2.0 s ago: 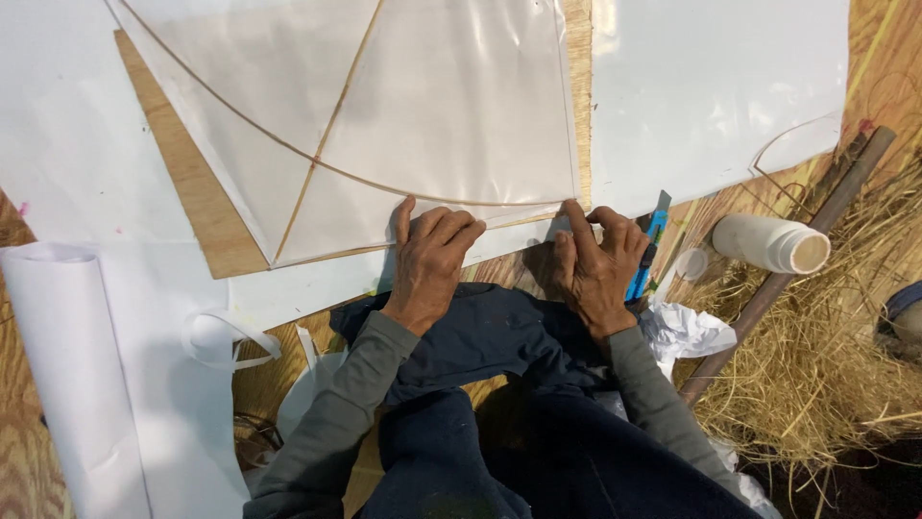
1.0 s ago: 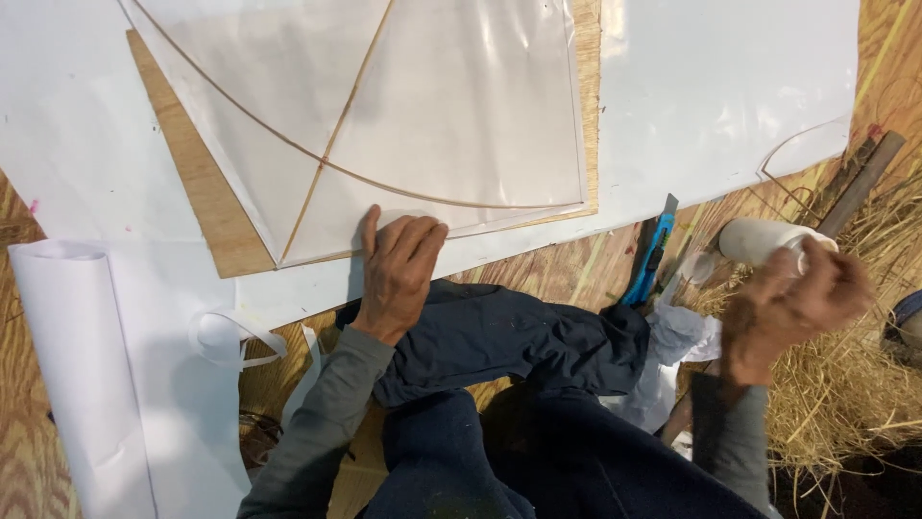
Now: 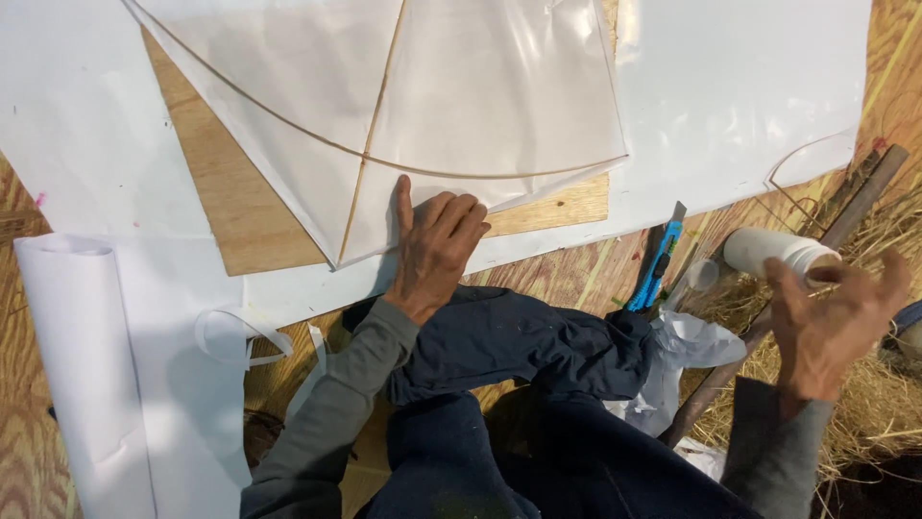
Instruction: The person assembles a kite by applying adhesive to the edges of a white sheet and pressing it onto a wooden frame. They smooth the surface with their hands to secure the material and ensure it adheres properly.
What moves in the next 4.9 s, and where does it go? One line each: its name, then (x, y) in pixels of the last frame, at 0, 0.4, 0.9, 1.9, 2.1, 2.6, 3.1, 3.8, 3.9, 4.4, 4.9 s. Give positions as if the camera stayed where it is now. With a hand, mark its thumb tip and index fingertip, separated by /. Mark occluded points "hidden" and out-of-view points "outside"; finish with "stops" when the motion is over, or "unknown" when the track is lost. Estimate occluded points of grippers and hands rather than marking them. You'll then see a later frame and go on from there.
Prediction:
left hand: (481, 224)/(481, 208) (432, 207)/(430, 168) (434, 227)/(431, 171) (434, 228)/(432, 171) (434, 229)/(433, 171) (434, 230)/(433, 173) (433, 229)/(431, 173) (433, 228)/(431, 172) (432, 228)/(430, 172) (424, 229)/(426, 169) (394, 172)/(406, 181)
right hand: (774, 260)/(820, 271) (549, 229)/(556, 193) (510, 237)/(513, 201) (475, 259)/(478, 219) (507, 239)/(518, 193) (537, 229)/(554, 185) (522, 231)/(533, 190) (549, 222)/(560, 183) (508, 237)/(516, 198) (758, 249)/(770, 241) (745, 263)/(806, 257)

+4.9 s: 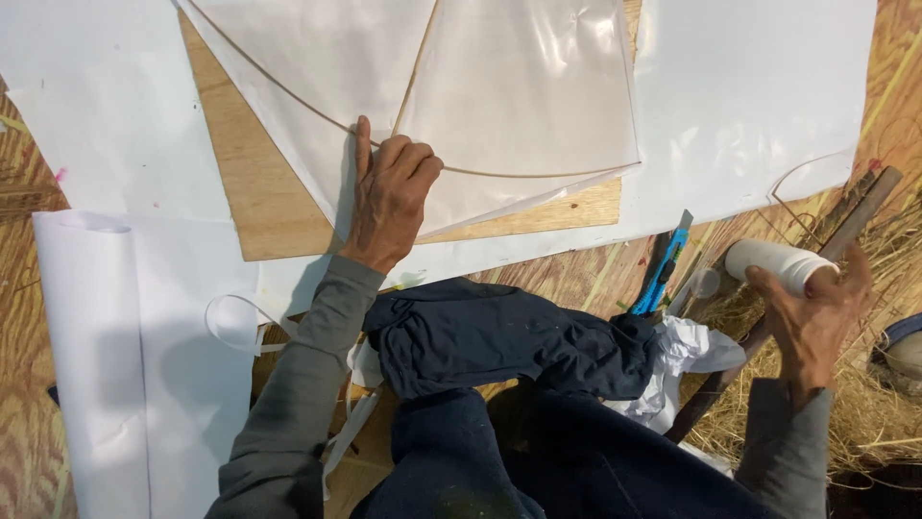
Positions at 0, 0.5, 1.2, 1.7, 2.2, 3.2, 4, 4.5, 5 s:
white kite with wooden frame: (428, 89) (432, 77) (459, 68) stops
left hand: (420, 163)/(432, 173) (423, 149)/(445, 157) (463, 194)/(474, 137) (463, 204)/(464, 139) (462, 204)/(463, 141) (460, 204)/(462, 141) (460, 204)/(460, 142) (453, 205)/(456, 139) (452, 205)/(455, 139)
right hand: (752, 270)/(810, 266) (756, 269)/(809, 282) (579, 202)/(572, 172) (542, 211)/(541, 183) (503, 239)/(505, 200) (524, 221)/(529, 180) (585, 234)/(607, 213) (765, 272)/(800, 279) (753, 268)/(818, 266)

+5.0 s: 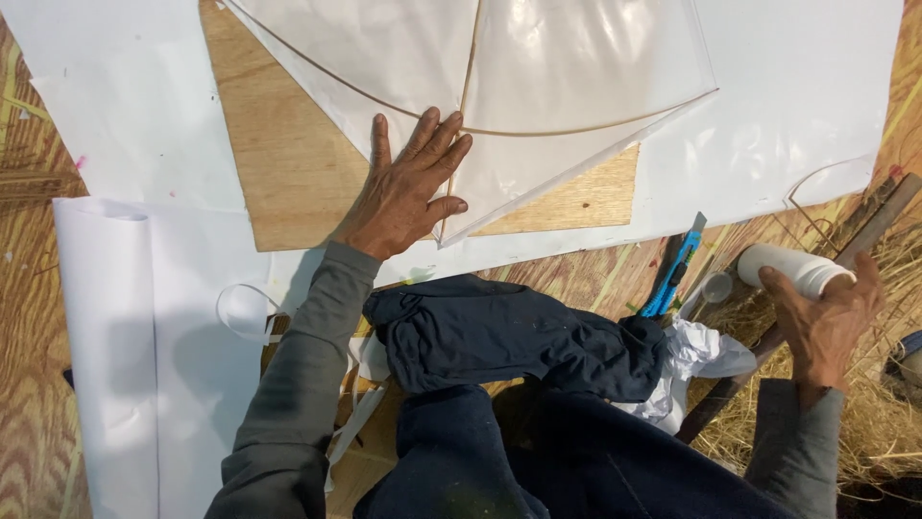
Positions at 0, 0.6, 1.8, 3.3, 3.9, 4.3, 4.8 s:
left hand: (463, 202)/(469, 136) (463, 201)/(467, 135) (472, 201)/(474, 137) (470, 171)/(478, 106) stops
right hand: (767, 274)/(835, 274) (792, 271)/(837, 292) (462, 275)/(448, 240) (513, 212)/(525, 173) (449, 266)/(451, 216) (557, 184)/(578, 144) (496, 225)/(505, 185)

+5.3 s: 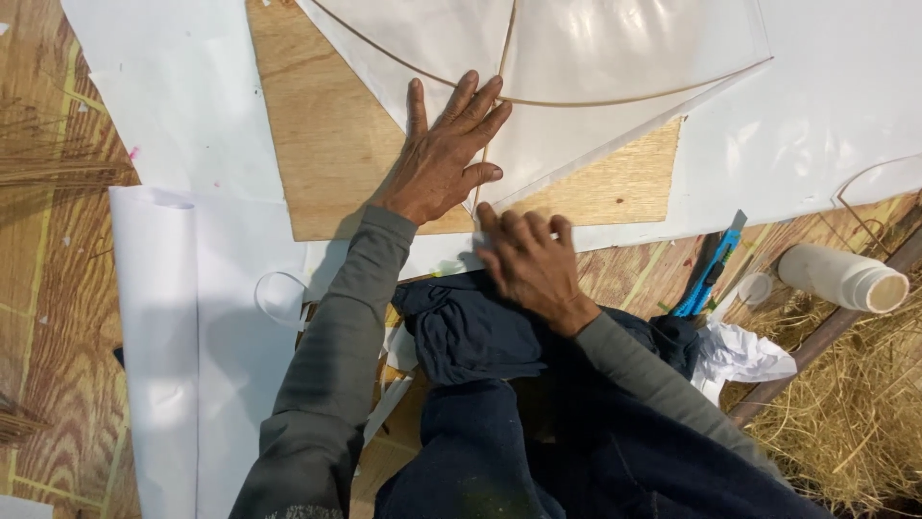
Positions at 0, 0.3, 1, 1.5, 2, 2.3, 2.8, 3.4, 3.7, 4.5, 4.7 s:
white kite with wooden frame: (513, 46) (512, 48) (511, 48) (511, 49) (510, 46) (506, 50) (416, 72) stops
left hand: (499, 167)/(508, 101) (499, 166)/(508, 101) (498, 165)/(509, 101) (498, 168)/(507, 102) (498, 171)/(507, 102) (490, 172)/(501, 107) (423, 194)/(425, 132) (436, 183)/(419, 133) stops
right hand: (482, 249)/(487, 201) (607, 164)/(629, 131) (475, 261)/(478, 212) (586, 171)/(608, 134) (539, 212)/(551, 171) (683, 144)/(702, 108) (891, 287)/(905, 299) (832, 266)/(884, 283) (714, 212)/(731, 189) (537, 184)/(540, 147) (488, 230)/(484, 197)

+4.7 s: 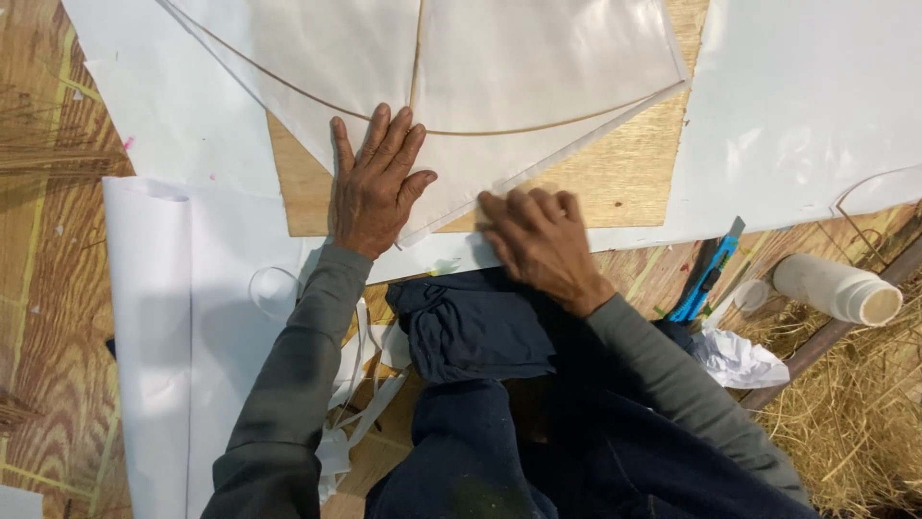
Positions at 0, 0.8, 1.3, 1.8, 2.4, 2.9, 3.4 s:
left hand: (440, 173)/(426, 126) (434, 172)/(423, 127) (433, 175)/(420, 130) (431, 174)/(420, 130) (434, 173)/(424, 129) (438, 171)/(426, 127) (418, 164)/(423, 130)
right hand: (488, 228)/(485, 194) (691, 179)/(704, 153) (823, 300)/(858, 314) (804, 291)/(857, 316) (633, 170)/(632, 133) (509, 221)/(497, 184) (663, 131)/(671, 99)

